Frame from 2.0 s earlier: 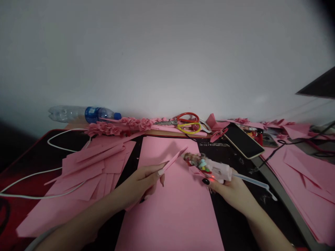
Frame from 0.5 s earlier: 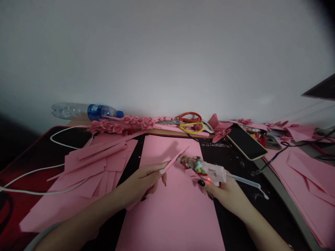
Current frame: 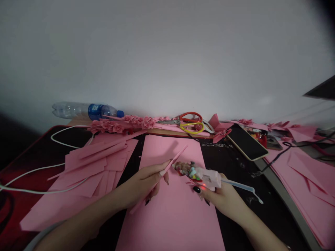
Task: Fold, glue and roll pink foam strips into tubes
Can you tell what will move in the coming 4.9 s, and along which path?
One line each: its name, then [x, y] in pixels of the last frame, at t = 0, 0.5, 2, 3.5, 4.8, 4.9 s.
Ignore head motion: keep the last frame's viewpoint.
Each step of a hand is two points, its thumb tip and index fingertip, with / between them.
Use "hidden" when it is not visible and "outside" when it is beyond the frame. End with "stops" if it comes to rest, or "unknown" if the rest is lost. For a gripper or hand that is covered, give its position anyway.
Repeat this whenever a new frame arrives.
pink hot glue gun: [201, 175] [199, 178] [209, 167] [214, 163] [212, 170] [216, 167]
folded pink foam strip: [164, 172] [164, 172] [162, 171] [162, 171] [157, 165] [157, 165]
left hand: [167, 171]/[171, 181] [168, 172]/[172, 160] [167, 170]/[172, 179] [165, 169]/[170, 180] [159, 165]/[165, 170] [159, 165]/[166, 166]
right hand: [195, 186]/[201, 195] [193, 188]/[198, 197] [202, 174]/[207, 186] [205, 171]/[208, 178] [224, 179]/[213, 166] [229, 179]/[218, 165]

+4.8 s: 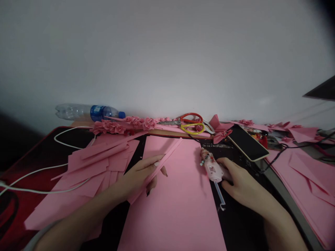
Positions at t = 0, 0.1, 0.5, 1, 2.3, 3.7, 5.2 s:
pink hot glue gun: [214, 169] [218, 167] [226, 166] [229, 166] stops
folded pink foam strip: [160, 165] [159, 165] [164, 168] [178, 179] [183, 185] [179, 183] [182, 184]
left hand: [162, 165]/[167, 170] [161, 165]/[168, 166] [164, 169]/[171, 172] [166, 185]/[184, 176] [164, 193]/[186, 183] [161, 191]/[182, 180] [169, 193]/[190, 184]
right hand: [226, 179]/[214, 166] [230, 179]/[219, 165] [239, 176]/[232, 162] [208, 179]/[205, 169] [193, 188]/[189, 191] [197, 185]/[192, 187] [188, 186]/[185, 194]

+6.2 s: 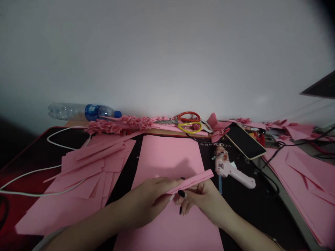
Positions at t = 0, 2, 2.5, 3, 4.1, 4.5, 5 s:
folded pink foam strip: [181, 186] [177, 180] [176, 180] [177, 181] [171, 174] [171, 174] [170, 171]
right hand: [179, 193]/[177, 196] [192, 178]/[186, 192] [194, 177]/[189, 189] [194, 177]/[189, 189] [191, 181]/[184, 161] [186, 186]/[179, 165] [184, 197]/[173, 181]

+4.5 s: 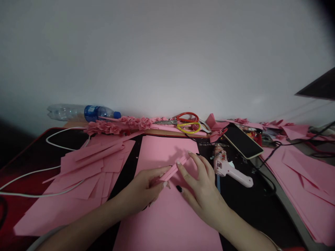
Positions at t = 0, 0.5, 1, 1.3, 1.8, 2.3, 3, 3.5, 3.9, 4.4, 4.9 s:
folded pink foam strip: [170, 173] [169, 171] [170, 172] [169, 171] [167, 170] [165, 168] [164, 170] [165, 167] [172, 174] [171, 184] [171, 187]
left hand: [168, 183]/[176, 167] [167, 181]/[173, 164] [166, 185]/[174, 181] [165, 185]/[173, 183] [164, 181]/[169, 183] [164, 177]/[165, 184] [166, 176]/[166, 183] [167, 175]/[166, 180] [169, 184]/[170, 193] [165, 194]/[168, 203] [166, 196]/[165, 206]
right hand: [185, 185]/[178, 164] [183, 196]/[171, 180] [199, 173]/[205, 191] [204, 165]/[213, 181] [213, 143]/[204, 137] [176, 172]/[173, 152] [173, 179]/[166, 159] [173, 184]/[163, 172] [176, 176]/[181, 158] [175, 180]/[180, 182] [172, 188]/[181, 184]

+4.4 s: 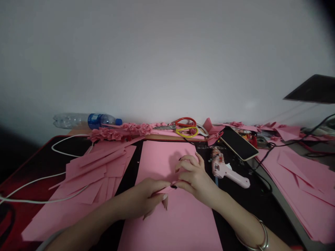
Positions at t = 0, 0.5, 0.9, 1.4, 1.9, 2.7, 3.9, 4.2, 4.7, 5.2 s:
folded pink foam strip: [171, 186] [170, 189] [170, 187] [172, 186] [170, 183] [170, 182] [183, 146] [178, 151] stops
left hand: [166, 196]/[168, 205] [166, 198]/[165, 207] [165, 197]/[166, 208] [166, 196]/[171, 198] [169, 190]/[162, 205] [168, 185]/[162, 197] [166, 188]/[181, 174] [158, 169]/[157, 155] [144, 162]/[150, 152] [136, 155]/[138, 140]
right hand: [174, 182]/[179, 185] [172, 190]/[180, 186] [179, 175]/[177, 179] [203, 152]/[197, 141] [179, 177]/[182, 182] [179, 175]/[182, 181] [215, 143]/[212, 151] [210, 145]/[204, 151] [210, 146]/[205, 151] [213, 145]/[207, 152]

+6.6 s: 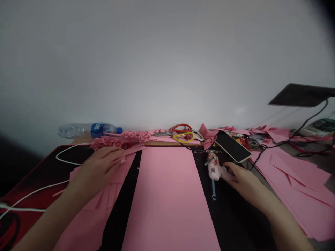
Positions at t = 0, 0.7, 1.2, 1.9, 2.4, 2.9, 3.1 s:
pink hot glue gun: [216, 169] [225, 172] stops
folded pink foam strip: [125, 153] [111, 160] stops
left hand: [124, 161]/[132, 155] [160, 192]/[170, 176] [163, 198]/[173, 181] [150, 171]/[151, 153] [146, 154]/[145, 143] [149, 151]/[148, 152] [147, 155]/[148, 156]
right hand: [230, 177]/[223, 167] [206, 178]/[199, 159] [169, 164]/[171, 145] [167, 162]/[169, 148] [167, 162]/[169, 148] [169, 155]/[169, 149] [173, 153]/[171, 155]

